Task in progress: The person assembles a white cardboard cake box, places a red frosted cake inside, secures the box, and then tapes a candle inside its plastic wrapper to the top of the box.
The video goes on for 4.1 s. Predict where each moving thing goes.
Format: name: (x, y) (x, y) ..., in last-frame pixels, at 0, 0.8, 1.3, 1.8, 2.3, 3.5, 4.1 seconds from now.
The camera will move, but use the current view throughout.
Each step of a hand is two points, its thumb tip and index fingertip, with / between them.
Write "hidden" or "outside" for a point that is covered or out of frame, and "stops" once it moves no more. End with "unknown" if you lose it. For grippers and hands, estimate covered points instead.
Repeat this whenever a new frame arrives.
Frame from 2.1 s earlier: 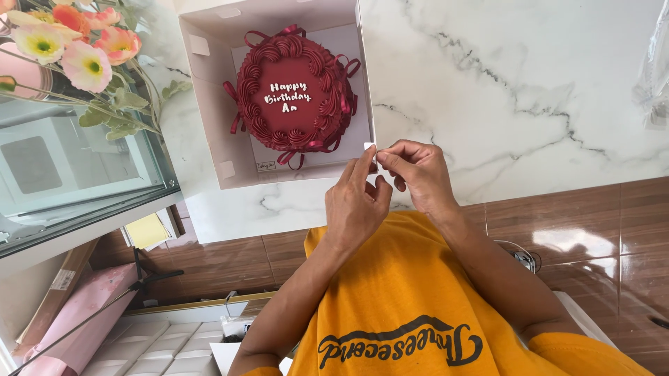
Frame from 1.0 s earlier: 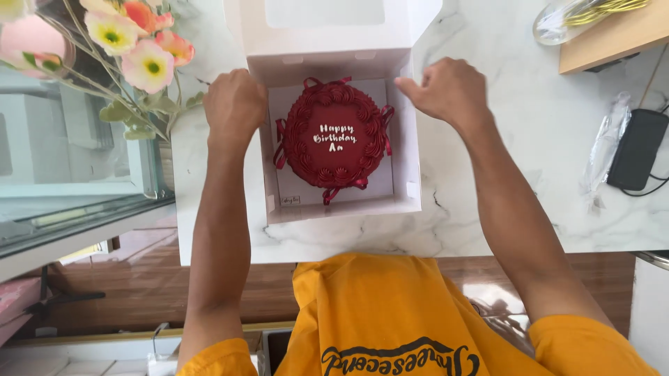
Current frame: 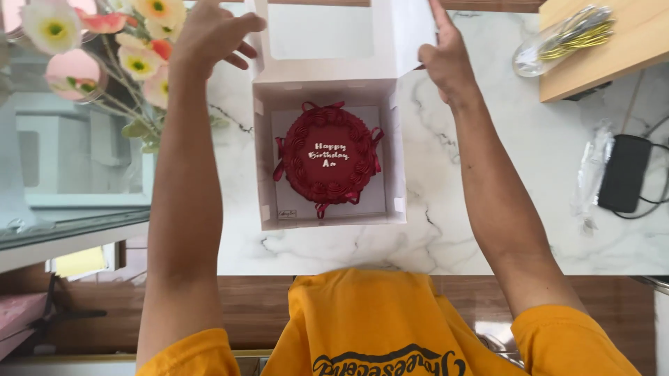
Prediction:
white cardboard cake box: (329, 146) (329, 175) (333, 179) (328, 178) (327, 168) (361, 140) (366, 134)
red frosted birthday cake: (328, 155) (328, 155) (328, 155) (328, 155) (327, 167) (346, 146) (356, 146)
left hand: (259, 19)/outside (242, 190)/(231, 153) (260, 257)/(263, 239) (268, 254)/(261, 242) (272, 245)/(261, 236) (392, 223)/(397, 215) (385, 229)/(387, 209)
right hand: (421, 54)/outside (436, 165)/(446, 134) (398, 267)/(393, 252) (391, 255)/(390, 249) (392, 243)/(392, 246) (417, 234)/(421, 226) (609, 115)/(587, 116)

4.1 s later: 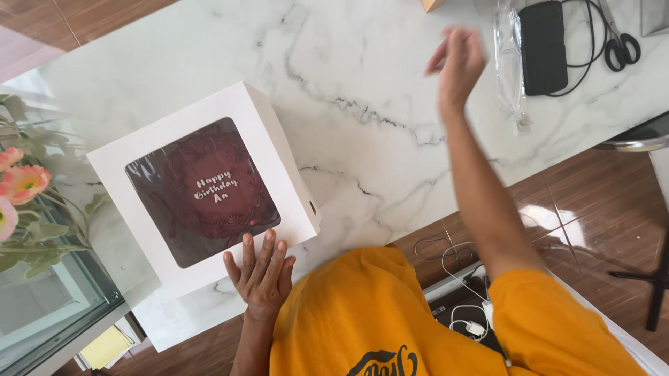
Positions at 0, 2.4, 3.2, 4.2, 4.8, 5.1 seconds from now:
white cardboard cake box: (206, 190) (221, 194) (219, 187) stops
piece of clear tape: hidden hidden (411, 189) (319, 343) stops
left hand: (292, 255)/(282, 237) (275, 261)/(262, 243) (266, 285)/(250, 275) (321, 355)/(321, 332) (320, 350)/(321, 338) (320, 347)/(322, 337)

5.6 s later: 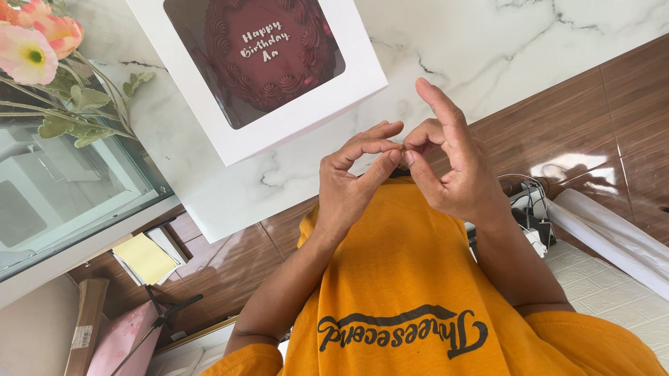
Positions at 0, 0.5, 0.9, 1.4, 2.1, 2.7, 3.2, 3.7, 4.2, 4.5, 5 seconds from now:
piece of clear tape: (403, 149) (397, 149) (393, 156) (380, 165) (350, 160) (336, 143) (331, 116) (327, 110) (328, 108) (324, 107) (321, 108)
left hand: (398, 156)/(401, 149) (393, 151)/(394, 152) (384, 154)/(382, 148) (376, 168)/(366, 160) (336, 163)/(338, 163) (324, 151)/(317, 140) (326, 120)/(326, 117) (323, 118)/(325, 114) (324, 116)/(326, 113) (330, 131)/(322, 111) (308, 128)/(303, 108)
right hand: (407, 151)/(427, 83) (400, 152)/(412, 85) (404, 148)/(415, 83) (390, 162)/(385, 105) (374, 173)/(358, 145) (345, 128)/(349, 127) (335, 114)/(338, 113) (329, 106)/(335, 108) (329, 104)/(336, 107) (327, 105)/(334, 106) (324, 105)/(334, 106)

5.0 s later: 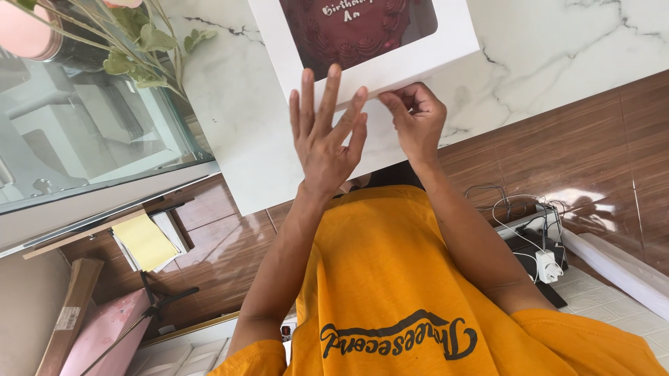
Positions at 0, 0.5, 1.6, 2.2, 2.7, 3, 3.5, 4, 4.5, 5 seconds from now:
white cardboard cake box: (361, 37) (360, 34) (360, 35) (362, 41) (361, 43) (359, 43) outside (332, 13) outside outside
red frosted birthday cake: (349, 19) (349, 19) (349, 19) (349, 19) (349, 19) (349, 19) (349, 19) (337, 23) outside outside
left hand: (364, 113)/(367, 92) (381, 90)/(373, 83) (370, 88)/(372, 79) (365, 91)/(372, 80) (362, 91)/(371, 81) (359, 89)/(367, 80) (324, 101)/(292, 73) (290, 118)/(264, 105) (408, 117)/(402, 111) outside
right hand: (381, 94)/(389, 98) (388, 96)/(390, 96) (383, 86)/(388, 114) (375, 91)/(384, 115) (382, 90)/(391, 116) (384, 86)/(400, 107) (480, 64)/(482, 70) (527, 16)/(516, 8) outside outside

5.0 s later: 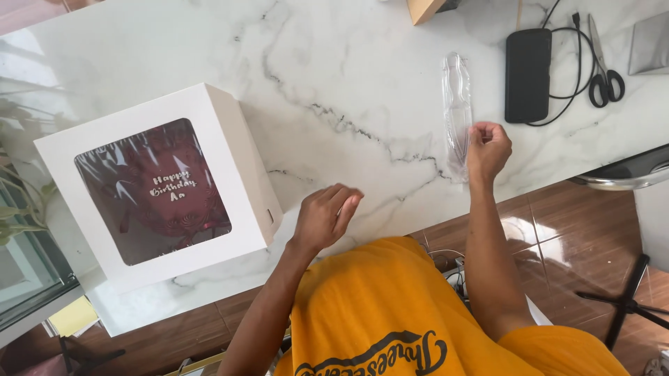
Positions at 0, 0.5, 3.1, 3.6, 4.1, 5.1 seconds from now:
clear plastic wrapper: (457, 115) (462, 100) (309, 230) (309, 229) (311, 229) (318, 234)
left hand: (355, 195)/(358, 198) (365, 202)/(364, 204) (326, 192)/(341, 187) (326, 192)/(340, 185) (339, 196)/(347, 191) (354, 212)/(353, 201)
right hand: (469, 128)/(475, 129) (471, 79)/(474, 82) unknown

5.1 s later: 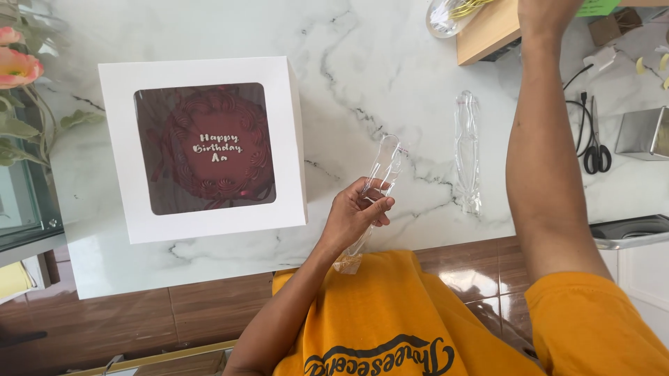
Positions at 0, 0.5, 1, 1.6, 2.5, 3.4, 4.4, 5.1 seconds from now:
clear plastic wrapper: (371, 201) (366, 202) (365, 200) (380, 193) (382, 198) (390, 181) (393, 192) (400, 180)
wavy gold candle: hidden hidden hidden (484, 129) (390, 196) hidden hidden hidden
left hand: (391, 199)/(389, 189) (384, 200)/(382, 191) (385, 194)/(383, 187) (392, 204)/(395, 195) (395, 208)/(393, 201) (391, 178)/(398, 159) (385, 181)/(385, 181) (391, 168)/(395, 167)

